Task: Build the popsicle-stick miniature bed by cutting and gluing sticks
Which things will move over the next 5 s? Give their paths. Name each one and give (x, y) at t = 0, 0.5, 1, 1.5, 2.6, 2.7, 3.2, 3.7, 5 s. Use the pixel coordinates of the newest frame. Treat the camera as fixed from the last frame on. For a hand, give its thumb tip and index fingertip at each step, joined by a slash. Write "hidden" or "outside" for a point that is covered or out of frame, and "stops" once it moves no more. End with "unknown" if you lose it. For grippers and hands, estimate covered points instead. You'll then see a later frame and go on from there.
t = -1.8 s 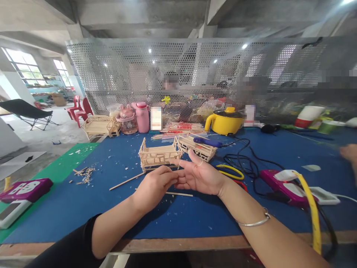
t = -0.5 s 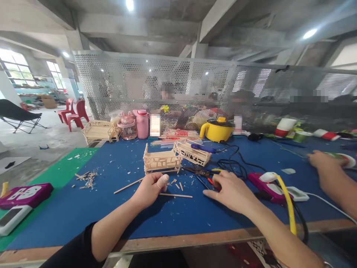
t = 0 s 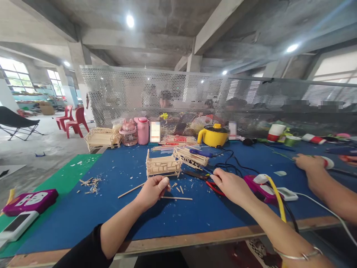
red and yellow handled scissors: (210, 181) (212, 180) (219, 185) (197, 178) (197, 199) (197, 199) (196, 187) (181, 200) (186, 190)
short wooden stick piece: hidden hidden hidden hidden (179, 199) (181, 201) (180, 190) hidden (176, 171)
left hand: (171, 176)/(169, 189) (169, 178)/(168, 188) (168, 175)/(164, 188) (183, 182)/(184, 198) (176, 193)/(175, 205) (178, 195)/(178, 208) (177, 193)/(180, 192) (169, 179)/(169, 179) (174, 170)/(176, 172)
right hand: (213, 175)/(215, 180) (217, 191)/(218, 191) (216, 170)/(221, 164) (218, 172)/(221, 171) (184, 196)/(187, 178) (184, 196)/(187, 176) (182, 185)/(185, 170) (173, 214)/(173, 184) (177, 188)/(172, 182)

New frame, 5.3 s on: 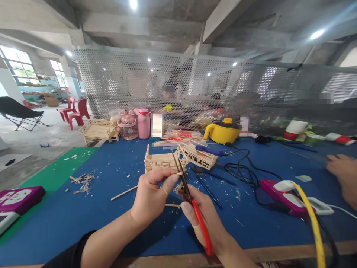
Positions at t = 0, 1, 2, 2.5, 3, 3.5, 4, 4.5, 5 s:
red and yellow handled scissors: (192, 201) (207, 186) (205, 186) (205, 187) (193, 201) (193, 201) (194, 201) (196, 202) (225, 201)
short wooden stick piece: (179, 174) (182, 181) (179, 179) (178, 177) hidden hidden hidden hidden hidden
left hand: (177, 175)/(180, 177) (181, 182)/(184, 190) (182, 191)/(183, 189) (175, 181)/(178, 179) (175, 178)/(179, 183) (176, 180)/(180, 185) (176, 180)/(182, 185) (176, 181)/(181, 186) (169, 172)/(171, 177)
right hand: (181, 200)/(178, 198) (180, 180)/(186, 178) (183, 185)/(187, 181) (186, 182)/(189, 181) (180, 207)/(183, 188) (181, 207)/(185, 191) (181, 206)/(190, 198) (187, 209)/(190, 199) (208, 198)/(220, 216)

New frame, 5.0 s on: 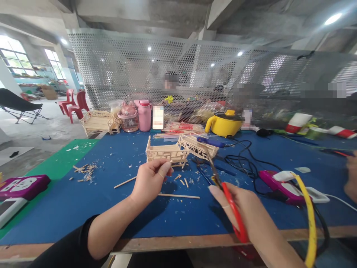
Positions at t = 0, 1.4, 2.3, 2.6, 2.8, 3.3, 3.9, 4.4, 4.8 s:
miniature stick bed: (166, 153) (166, 153) (168, 154) (170, 153) (170, 154) (170, 154) (168, 155) (168, 156) (178, 151)
short wooden stick piece: hidden (176, 165) (173, 160) (177, 159) (180, 157) (188, 154) hidden hidden hidden
long thin wooden stick: (127, 182) (127, 182) (127, 182) (127, 182) (127, 182) (127, 182) (127, 182) (130, 169) (125, 170)
left hand: (171, 161)/(173, 167) (177, 164)/(178, 174) (170, 159)/(178, 145) (173, 157)/(182, 144) (173, 155)/(182, 145) (174, 156)/(182, 147) (146, 163)/(141, 149) (125, 164)/(126, 158) (174, 154)/(178, 134)
right hand: (209, 186)/(220, 202) (175, 166)/(174, 166) (177, 160)/(175, 161) (177, 161)/(175, 162) (177, 161)/(175, 161) (191, 156)/(188, 155) (195, 157)/(198, 149) (184, 164)/(183, 157) (193, 151)/(190, 143)

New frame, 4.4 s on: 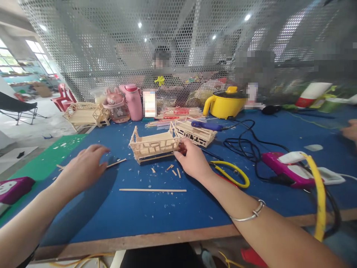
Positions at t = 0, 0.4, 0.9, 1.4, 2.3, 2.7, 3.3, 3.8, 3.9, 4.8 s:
red and yellow handled scissors: (224, 171) (224, 171) (224, 171) (224, 171) (224, 171) (224, 171) (224, 171) (224, 171) (224, 171) (182, 178)
miniature stick bed: (156, 145) (165, 139) (150, 148) (149, 151) (153, 151) (150, 144) (151, 131) (143, 134) stops
short wooden stick piece: hidden hidden hidden (146, 144) hidden hidden hidden (157, 154) (156, 155) (153, 149)
long thin wooden stick: (113, 164) (108, 165) (103, 167) stops
left hand: (108, 159)/(110, 152) (160, 143)/(164, 119) (152, 150)/(153, 146) (148, 145)/(156, 146) (145, 144)/(154, 145) (149, 135)/(149, 132) (152, 132)/(152, 126) (159, 150)/(158, 161) (157, 150)/(158, 157) (149, 149)/(157, 148)
right hand: (176, 152)/(174, 145) (183, 138)/(179, 128) (160, 145)/(152, 136) (154, 149)/(146, 143) (167, 136)/(161, 130) (188, 122)/(188, 117) (174, 131)/(171, 129) (157, 156)/(155, 159) (159, 160)/(156, 154) (170, 191)/(166, 161)

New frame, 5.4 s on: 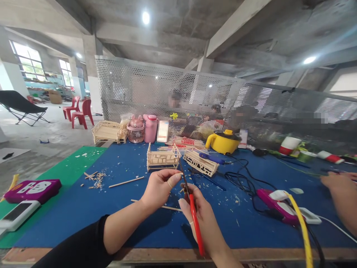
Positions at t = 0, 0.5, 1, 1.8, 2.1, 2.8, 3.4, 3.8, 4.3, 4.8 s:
red and yellow handled scissors: (191, 201) (191, 203) (193, 206) (196, 206) (194, 207) (197, 209) (199, 208) (200, 208) (235, 215) (230, 204)
short wooden stick piece: (181, 173) (182, 176) (185, 180) (185, 180) hidden hidden hidden hidden (190, 190) (183, 182)
left hand: (183, 174)/(183, 175) (184, 175)/(184, 178) (188, 180)/(188, 182) (185, 180)/(185, 188) (183, 178)/(182, 191) (184, 179)/(179, 194) (185, 180)/(184, 189) (188, 184)/(185, 198) (191, 189)/(189, 198) (185, 179)/(182, 193)
right hand: (178, 200)/(181, 185) (181, 205)/(185, 195) (182, 206)/(184, 190) (186, 210)/(186, 203) (184, 210)/(186, 208) (186, 211)/(192, 214) (185, 208)/(190, 202) (187, 211)/(191, 208) (224, 208)/(244, 223) (215, 193)/(220, 193)

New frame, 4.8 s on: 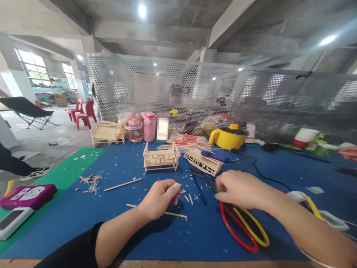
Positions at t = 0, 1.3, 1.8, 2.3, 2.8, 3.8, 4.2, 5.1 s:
miniature stick bed: (161, 158) (172, 159) (173, 171) (172, 170) (170, 172) (164, 177) (171, 179) (174, 179)
short wooden stick piece: (180, 185) hidden (186, 167) (187, 169) (169, 164) (166, 166) (175, 174) (173, 171)
left hand: (181, 182)/(179, 197) (172, 159)/(169, 160) (173, 167)/(169, 167) (174, 168)/(171, 166) (171, 169)/(171, 168) (170, 168)/(170, 172) (176, 173)/(172, 176) (175, 173)/(174, 175)
right hand: (217, 196)/(223, 197) (192, 170)/(188, 168) (188, 171)/(186, 169) (190, 173)/(188, 170) (176, 165)/(172, 163) (172, 167)/(166, 166) (182, 175)/(177, 171) (180, 173)/(176, 172)

